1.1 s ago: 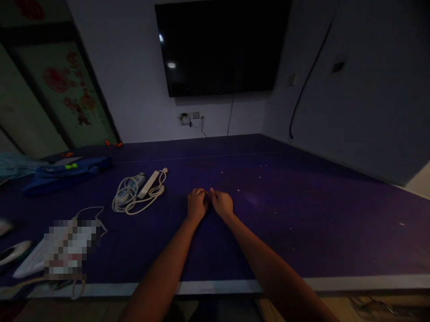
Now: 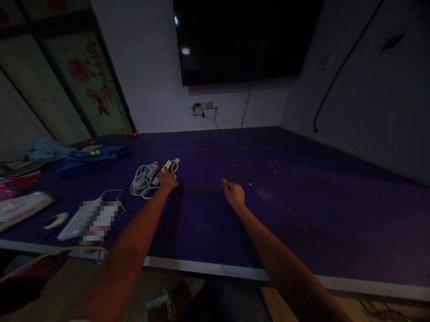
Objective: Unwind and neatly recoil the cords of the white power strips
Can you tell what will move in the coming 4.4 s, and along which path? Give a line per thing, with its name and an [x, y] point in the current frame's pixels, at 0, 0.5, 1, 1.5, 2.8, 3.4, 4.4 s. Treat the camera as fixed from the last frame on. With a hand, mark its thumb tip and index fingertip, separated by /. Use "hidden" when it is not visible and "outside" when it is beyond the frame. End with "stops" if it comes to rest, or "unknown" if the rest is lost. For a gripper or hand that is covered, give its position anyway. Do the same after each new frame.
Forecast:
white power strip with white cord: [163, 172] [163, 173] [170, 159] [217, 164] [220, 188] stops
left hand: [176, 183]/[172, 176] [171, 179]/[166, 177] [174, 166]/[174, 165] [212, 169]/[212, 167] [217, 193]/[220, 191] [218, 194]/[220, 195] [216, 195]/[215, 191]
right hand: [223, 181]/[222, 188] [223, 181]/[222, 188] [223, 181]/[222, 187] [247, 169]/[240, 169] [226, 190]/[226, 185] [225, 193]/[225, 187] [223, 196]/[232, 200]

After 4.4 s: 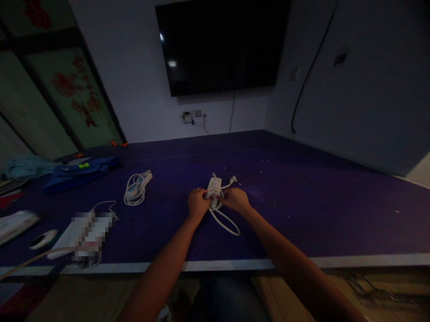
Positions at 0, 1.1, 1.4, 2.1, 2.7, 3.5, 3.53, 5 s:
left hand: [209, 197]/[209, 194] [221, 203]/[215, 186] [229, 222]/[223, 191] [216, 192]/[212, 186] [212, 189]/[213, 189] [212, 189]/[209, 182] [212, 189]/[209, 182] [204, 187]/[201, 182]
right hand: [217, 197]/[225, 201] [222, 186]/[225, 194] [223, 184]/[224, 191] [221, 186]/[221, 190] [222, 183]/[221, 192] [220, 183]/[217, 190] [220, 183]/[217, 190] [209, 207]/[202, 194]

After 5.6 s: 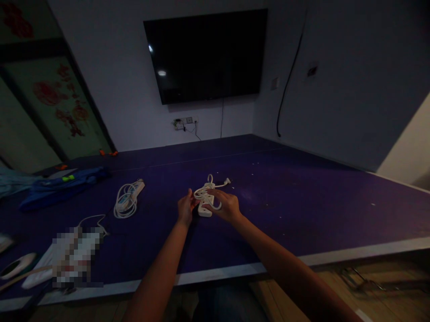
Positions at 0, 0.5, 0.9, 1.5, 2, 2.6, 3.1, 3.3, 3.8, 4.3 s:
left hand: [191, 189]/[196, 195] [201, 194]/[200, 198] [204, 195]/[203, 196] [202, 199]/[206, 194] [207, 205]/[211, 195] [208, 201]/[206, 198] [207, 204]/[208, 196] [209, 206]/[212, 198] [210, 206]/[212, 197] [208, 205]/[209, 195]
right hand: [205, 206]/[207, 195] [210, 197]/[212, 193] [207, 201]/[208, 197] [207, 202]/[209, 196] [207, 199]/[208, 200] [209, 196]/[208, 192] [211, 194]/[212, 197] [211, 194]/[213, 198] [212, 194]/[212, 198] [207, 204]/[215, 196]

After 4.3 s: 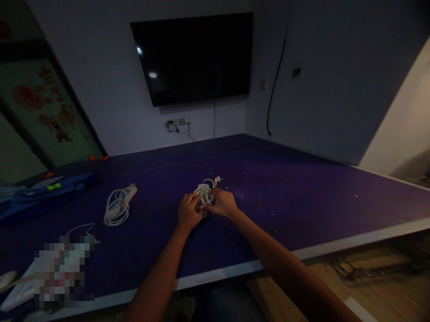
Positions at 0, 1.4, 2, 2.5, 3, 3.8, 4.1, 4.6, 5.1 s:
white power strip with white cord: [202, 199] [201, 201] [201, 197] [202, 198] [199, 197] [197, 196] [179, 184] [157, 185] [153, 187]
left hand: [202, 206]/[203, 196] [187, 196]/[190, 190] [208, 207]/[211, 192] [209, 208]/[201, 191] [197, 208]/[193, 193] [199, 202]/[187, 192] [183, 191]/[169, 188] [164, 191]/[151, 193] [160, 193]/[149, 195]
right hand: [201, 206]/[209, 197] [219, 186]/[216, 189] [211, 194]/[207, 181] [245, 178]/[254, 182] [243, 178]/[247, 176] [212, 194]/[205, 190] [204, 203]/[199, 192] [237, 185]/[237, 182] unknown

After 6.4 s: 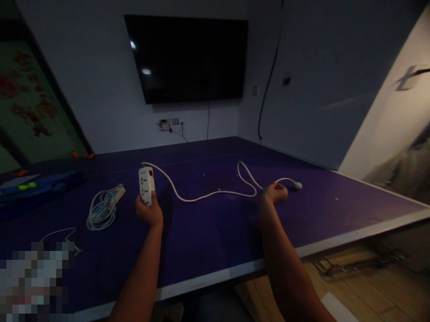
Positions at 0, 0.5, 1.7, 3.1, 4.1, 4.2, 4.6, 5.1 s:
white power strip with white cord: [147, 186] [155, 182] [199, 190] [192, 197] [201, 197] [196, 193] [186, 188] [175, 188]
left hand: [154, 193]/[140, 195] [162, 192]/[145, 188] [192, 204]/[184, 189] [179, 207]/[186, 192] [194, 209]/[190, 193] [192, 206]/[185, 192] [186, 201]/[175, 191] [178, 200]/[164, 192]
right hand: [275, 184]/[276, 184] [266, 186]/[270, 184] [224, 182]/[220, 177] [203, 198]/[207, 193] [211, 186]/[211, 191] [209, 187]/[209, 191] [203, 193]/[200, 189] [195, 198]/[192, 195]

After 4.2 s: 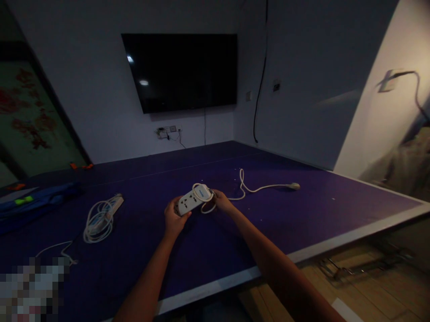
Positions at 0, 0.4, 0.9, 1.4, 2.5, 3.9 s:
white power strip with white cord: [194, 199] [183, 195] [172, 196] [164, 197] [186, 206] [191, 212]
left hand: [190, 213]/[183, 199] [184, 208]/[173, 198] [176, 207]/[162, 200] [167, 209]/[154, 204] [177, 215]/[186, 201] [200, 223]/[193, 202]
right hand: [207, 193]/[206, 197] [200, 199]/[198, 196] [193, 205]/[190, 202] [195, 208]/[191, 205] [200, 202]/[201, 201] [200, 200]/[201, 204]

